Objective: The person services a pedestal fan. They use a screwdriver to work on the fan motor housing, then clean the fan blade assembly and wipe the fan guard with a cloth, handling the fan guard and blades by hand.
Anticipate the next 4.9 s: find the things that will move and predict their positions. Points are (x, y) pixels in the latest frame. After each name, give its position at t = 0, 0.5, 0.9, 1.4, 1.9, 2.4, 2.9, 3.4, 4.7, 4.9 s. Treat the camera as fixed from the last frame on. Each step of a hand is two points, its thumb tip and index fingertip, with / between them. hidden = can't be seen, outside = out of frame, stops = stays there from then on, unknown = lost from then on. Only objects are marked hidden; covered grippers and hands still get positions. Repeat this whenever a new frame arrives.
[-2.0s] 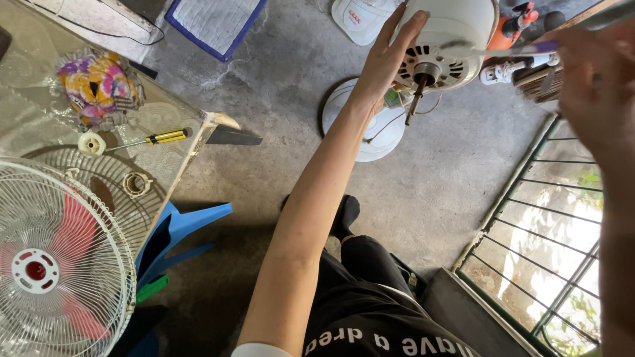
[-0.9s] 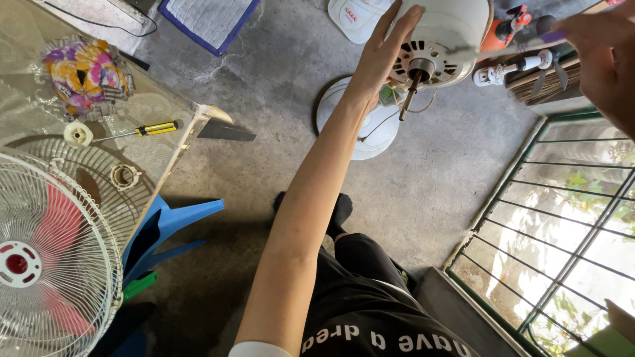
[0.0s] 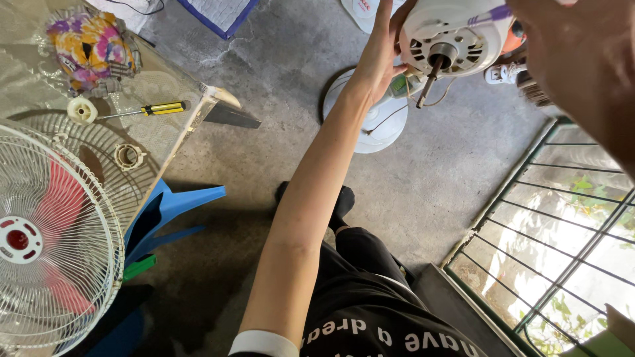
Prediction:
white and purple toothbrush: (481, 18) (495, 23) (495, 22) (506, 13) (496, 8) (482, 21) (508, 42) (512, 88) (517, 75) (519, 84)
left hand: (386, 10)/(412, 2) (400, 21)/(409, 5) (414, 22)/(413, 4) (413, 26)/(414, 5) (396, 17)/(419, 7) (397, 21)/(415, 10) (419, 29)/(419, 7) (431, 26)/(426, 5) (438, 18)/(438, 13) (434, 18)/(435, 18)
right hand: (519, 36)/(513, 29) (521, 43)/(511, 24) (517, 39)/(508, 21) (513, 36)/(506, 22) (503, 35)/(499, 23) (499, 33)/(497, 26) (517, 51)/(515, 45) (535, 96)/(534, 87) (550, 74)/(544, 73) (555, 83)/(545, 79)

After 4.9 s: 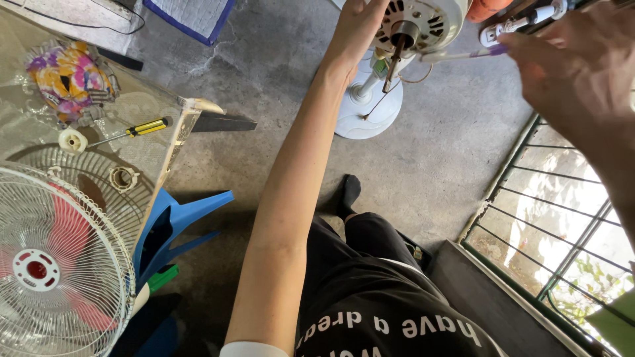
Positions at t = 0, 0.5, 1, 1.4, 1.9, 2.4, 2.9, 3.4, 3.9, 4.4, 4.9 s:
white and purple toothbrush: (481, 53) (472, 46) (463, 53) (454, 48) (440, 52) (455, 59) (417, 65) (419, 68) (423, 71) (452, 76) (444, 79)
left hand: outside outside/(387, 14) outside outside outside outside (390, 0)/outside outside outside (397, 0)/outside outside
right hand: (518, 46)/(508, 44) (509, 36)/(503, 33) (497, 42)/(488, 41) (504, 49)/(491, 40) (476, 56)/(469, 51) (481, 62)/(475, 54) (443, 77)/(438, 66) (430, 77)/(429, 64) (438, 76)/(437, 64) (477, 82)/(475, 76) (460, 83)/(458, 79)

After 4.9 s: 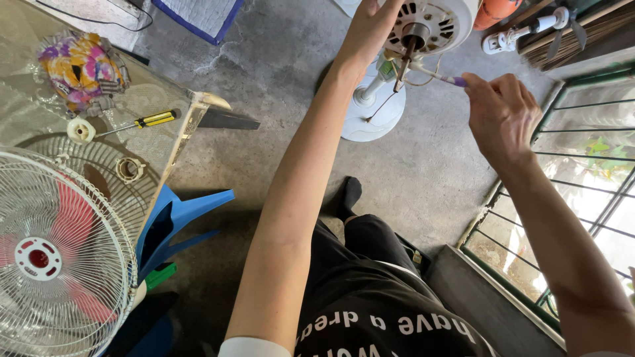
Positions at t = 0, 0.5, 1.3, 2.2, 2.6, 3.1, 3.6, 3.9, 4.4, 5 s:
white and purple toothbrush: (449, 79) (451, 80) (446, 79) (468, 67) (464, 60) (455, 70) (452, 78) (442, 85) (443, 80) (433, 87)
left hand: outside outside outside/(400, 3) outside outside/(394, 12) outside outside outside stops
right hand: (464, 83)/(462, 79) (479, 89)/(478, 84) (466, 90)/(463, 82) (507, 73)/(504, 66) (496, 67)/(488, 64) (466, 85)/(464, 81) (452, 97)/(448, 91) (442, 103)/(438, 98) (453, 90)/(449, 86) (452, 93)/(449, 90)

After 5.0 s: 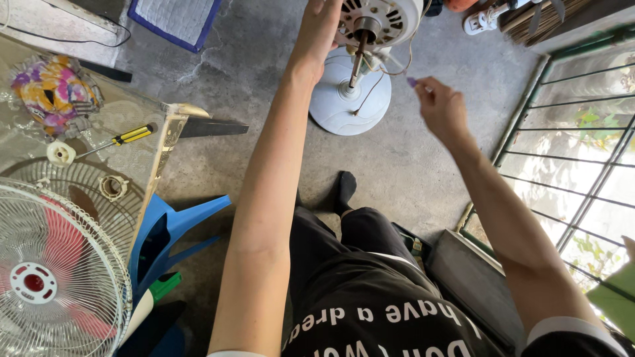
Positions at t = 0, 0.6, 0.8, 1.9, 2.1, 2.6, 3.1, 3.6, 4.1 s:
white and purple toothbrush: (407, 76) (416, 69) (420, 71) (438, 53) (439, 45) (435, 47) (395, 83) (429, 38) (441, 5)
right hand: (426, 81)/(422, 78) (422, 90)/(419, 86) (418, 94)/(416, 90) (471, 58)/(465, 47) (471, 57)/(465, 52) (448, 55)/(446, 54) (421, 87)/(416, 81) (457, 46)/(454, 39) (483, 24)/(474, 20)

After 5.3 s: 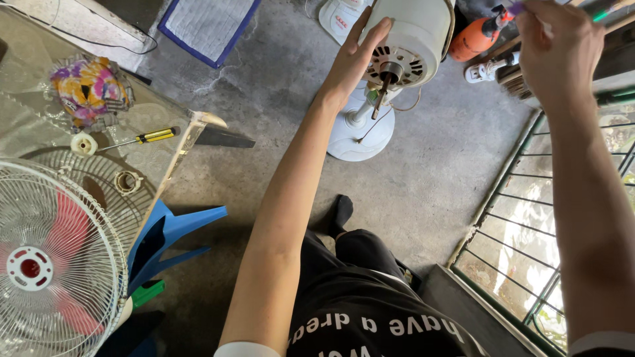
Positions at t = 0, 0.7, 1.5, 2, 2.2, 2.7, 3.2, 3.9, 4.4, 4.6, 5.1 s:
white and purple toothbrush: (510, 5) (481, 27) (452, 50) (445, 78) (455, 74) (357, 157) (183, 173) (140, 162) (146, 160) (145, 156) (156, 159)
white wire rear fan guard: (30, 268) (30, 268) (30, 268) (30, 268) (30, 268) (30, 268) (30, 268) (30, 268) (30, 268) (30, 268) (50, 283)
left hand: (383, 33)/(368, 9) (383, 34)/(367, 10) (380, 35)/(368, 8) (381, 32)/(373, 4) (381, 30)/(374, 5) (290, 74)/(300, 71) (147, 209)/(166, 201) (139, 214)/(152, 221) (137, 209)/(134, 204) (127, 220)/(126, 211) (112, 249)/(109, 243)
right hand: (541, 26)/(536, 18) (545, 14)/(538, 13) (477, 77)/(472, 69) (477, 87)/(473, 79) (479, 90)/(475, 83) (389, 157)/(385, 148) (231, 155)/(217, 148) (191, 144)/(175, 139) (193, 143)/(180, 139) (193, 141)/(184, 135) (198, 140)/(190, 135)

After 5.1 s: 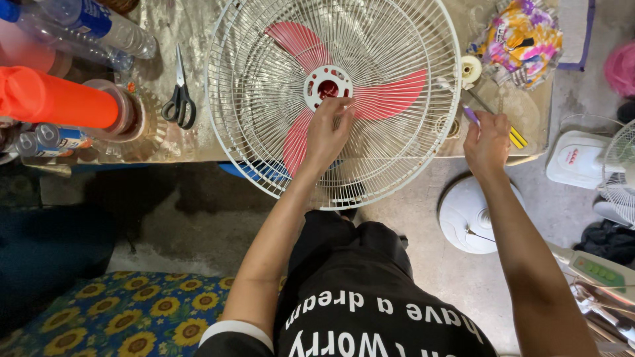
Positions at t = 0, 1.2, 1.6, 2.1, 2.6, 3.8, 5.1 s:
white and purple toothbrush: (466, 109) (462, 119) (482, 110) stops
white wire rear fan guard: (328, 88) (328, 90) (360, 75) (413, 64) (411, 5) outside outside
multicolored floral cloth: (521, 43) (521, 43) (521, 43) (521, 43) (515, 44) outside hidden
left hand: (353, 110)/(351, 100) (218, 112)/(209, 100) (223, 108)/(206, 98) (292, 170)/(292, 118) (290, 148)/(289, 90) (465, 269)/(491, 190) (454, 285)/(486, 203)
right hand: (473, 125)/(474, 114) (454, 109)/(462, 92) (505, 107)/(513, 88) (619, 64)/(597, 53) (571, 54)/(576, 42) (634, 150)/outside unknown

